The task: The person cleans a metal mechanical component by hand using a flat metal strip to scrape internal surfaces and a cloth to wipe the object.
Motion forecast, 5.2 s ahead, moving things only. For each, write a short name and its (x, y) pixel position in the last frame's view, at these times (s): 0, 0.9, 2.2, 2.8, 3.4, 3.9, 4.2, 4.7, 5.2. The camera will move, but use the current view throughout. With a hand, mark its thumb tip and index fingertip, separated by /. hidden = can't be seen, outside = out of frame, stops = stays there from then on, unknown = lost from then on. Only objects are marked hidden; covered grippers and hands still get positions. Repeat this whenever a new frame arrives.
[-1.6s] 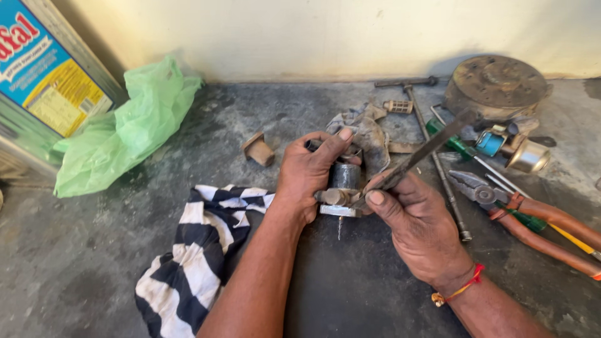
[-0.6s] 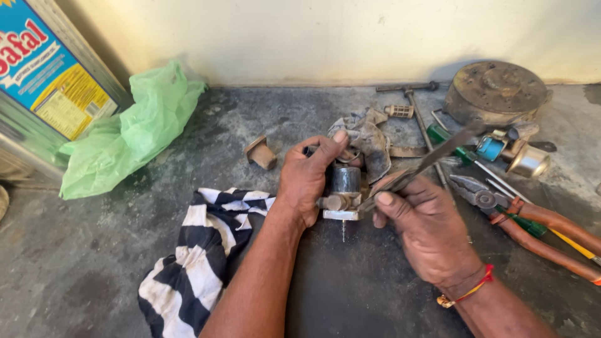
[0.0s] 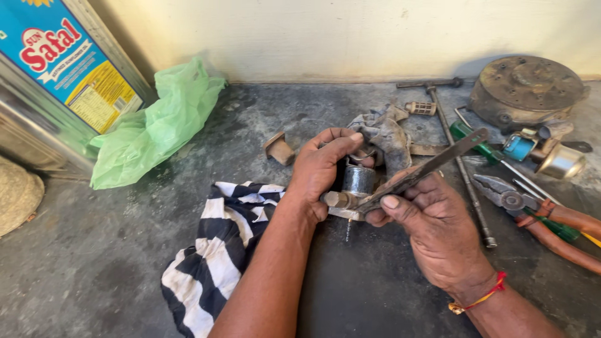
cylindrical metal mechanical component: (357, 183) (356, 184) (354, 169) (357, 169) (360, 166) (357, 166) (358, 167) (360, 175) (345, 162)
flat metal strip (hacksaw blade): (423, 169) (425, 173) (450, 182) (463, 170) (460, 167) (455, 164) (452, 165) (436, 153) (436, 201)
left hand: (357, 135)/(359, 137) (355, 143)/(358, 137) (336, 137)/(332, 130) (340, 135)/(338, 127) (342, 133)/(339, 127) (342, 132)/(339, 125) (345, 134)/(343, 125) (356, 137)/(354, 129) (322, 134)/(320, 129)
right hand: (392, 199)/(391, 185) (388, 204)/(386, 190) (405, 191)/(407, 183) (403, 190)/(410, 176) (404, 189)/(409, 174) (402, 189)/(406, 175) (396, 195)/(398, 180) (388, 195)/(388, 186) (411, 192)/(403, 170)

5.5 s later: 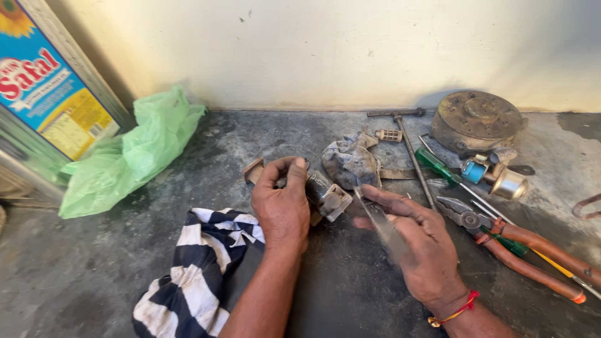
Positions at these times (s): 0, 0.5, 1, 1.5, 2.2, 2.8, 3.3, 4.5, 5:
cylindrical metal mechanical component: (318, 190) (310, 200) (323, 204) (332, 201) (331, 201) (331, 199) (333, 196) (360, 194) (360, 192)
flat metal strip (hacksaw blade): (385, 230) (352, 233) (371, 248) (363, 239) (362, 239) (368, 231) (368, 224) (393, 227) (392, 226)
left hand: (298, 163)/(297, 160) (301, 227)/(295, 183) (338, 234)/(317, 180) (330, 220)/(323, 182) (332, 223)/(324, 182) (327, 218)/(321, 188) (330, 214)/(324, 181) (348, 208)/(347, 165) (351, 211)/(346, 164)
right hand: (387, 213)/(368, 192) (349, 231)/(348, 193) (359, 232)/(358, 191) (353, 237)/(359, 205) (357, 232)/(360, 204) (354, 221)/(358, 191) (359, 230)/(361, 204) (383, 205)/(390, 173) (386, 202)/(393, 171)

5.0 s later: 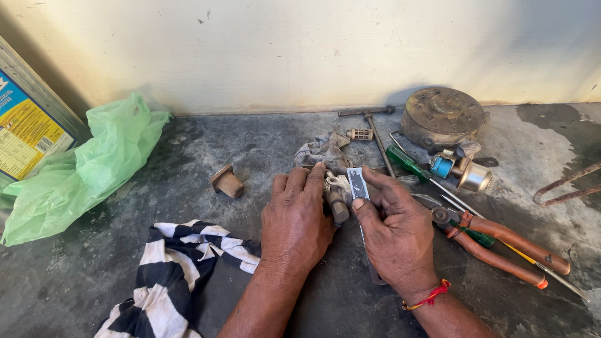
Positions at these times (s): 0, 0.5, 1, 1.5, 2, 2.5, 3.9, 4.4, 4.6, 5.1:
cylindrical metal mechanical component: (332, 192) (334, 195) (337, 198) (340, 200) (339, 201) (332, 216) (318, 208) (321, 207) (324, 207) (327, 208)
flat metal strip (hacksaw blade): (365, 225) (367, 231) (364, 242) (374, 240) (375, 240) (392, 223) (360, 217) (362, 224) (364, 223) (370, 221)
left hand: (325, 212)/(317, 165) (324, 210)/(322, 163) (322, 208)/(324, 165) (323, 206)/(326, 164) (325, 207)/(329, 166) (340, 248)/(345, 192) (301, 256)/(332, 181) (317, 256)/(334, 182) (322, 252)/(337, 181) (323, 253)/(337, 181)
right hand: (358, 201)/(364, 169) (358, 209)/(363, 178) (360, 213)/(360, 185) (363, 211)/(363, 185) (366, 211)/(366, 186) (388, 196)/(389, 175) (338, 225)/(343, 218) (335, 231)/(341, 221) (337, 228)/(343, 216) (341, 224)/(351, 213)

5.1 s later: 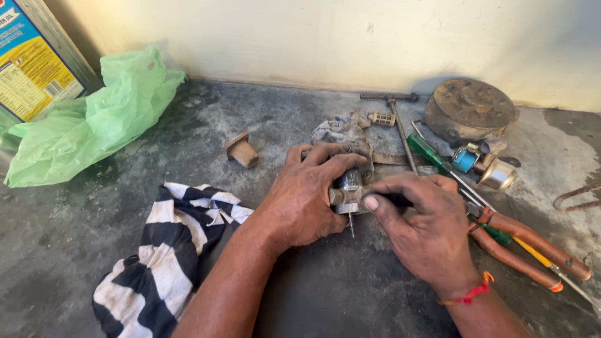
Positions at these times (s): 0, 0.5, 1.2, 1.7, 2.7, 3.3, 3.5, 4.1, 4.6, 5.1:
cylindrical metal mechanical component: (349, 183) (350, 179) (351, 182) (348, 180) (347, 164) stops
flat metal strip (hacksaw blade): (396, 200) (394, 198) (393, 200) (396, 202) (402, 192) (402, 187) (401, 192) (397, 182) (402, 184) (396, 189)
left hand: (340, 228)/(363, 156) (339, 229)/(362, 155) (341, 229)/(363, 157) (339, 225)/(361, 156) (347, 214)/(352, 135) (350, 210)/(350, 132) stops
right hand: (364, 200)/(376, 190) (364, 201)/(372, 193) (367, 202)/(373, 193) (371, 200)/(377, 191) (380, 187)/(384, 179) (381, 180)/(383, 177) (382, 181)/(383, 180) (382, 179)/(384, 177) (378, 178)/(383, 174) (377, 184)/(378, 177)

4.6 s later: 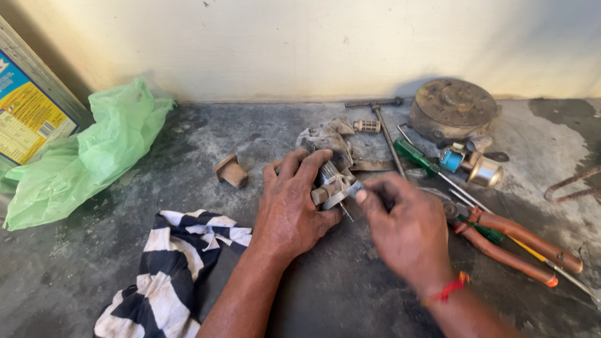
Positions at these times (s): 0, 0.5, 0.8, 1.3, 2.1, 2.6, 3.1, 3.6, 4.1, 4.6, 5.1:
cylindrical metal mechanical component: (329, 177) (329, 179) (329, 179) (336, 181) (336, 189) (336, 184) (327, 182) (337, 183) (335, 184) (338, 184) (343, 192)
flat metal strip (hacksaw blade): (382, 198) (378, 203) (385, 201) (390, 197) (373, 211) (376, 204) (416, 176) (409, 206) (413, 184) (422, 174) (432, 167)
left hand: (336, 223)/(329, 152) (336, 225)/(329, 154) (334, 221)/(321, 153) (339, 220)/(328, 152) (340, 217)/(329, 154) (340, 215)/(330, 152) (330, 229)/(334, 142) (345, 236)/(345, 155) (348, 225)/(347, 172) (343, 224)/(355, 170) (352, 234)/(358, 179)
right hand: (358, 195)/(364, 190) (359, 200)/(361, 192) (360, 198)/(368, 189) (367, 195)/(376, 188) (353, 207)/(360, 201) (349, 207)/(358, 202) (404, 184)/(414, 160) (414, 179)/(400, 171) (401, 181)/(396, 171) (407, 174)/(402, 166) (392, 185)/(421, 154)

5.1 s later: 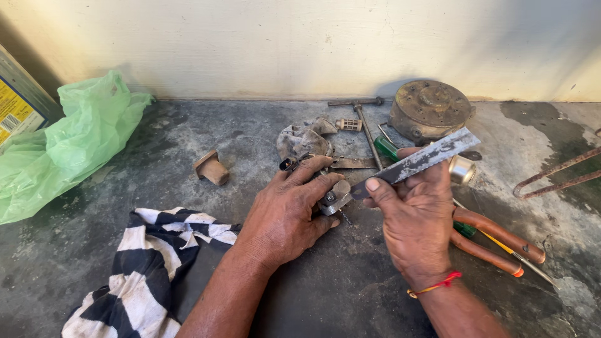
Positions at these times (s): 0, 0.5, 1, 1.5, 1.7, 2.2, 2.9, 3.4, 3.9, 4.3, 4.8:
right hand: (375, 181)/(403, 151) (365, 179)/(382, 169) (368, 178)/(386, 164) (365, 179)/(384, 167) (369, 179)/(387, 172) (368, 181)/(384, 177) (363, 178)/(381, 172) (366, 179)/(385, 172) (363, 177)/(380, 167) (363, 182)/(377, 176) (368, 182)/(380, 175)

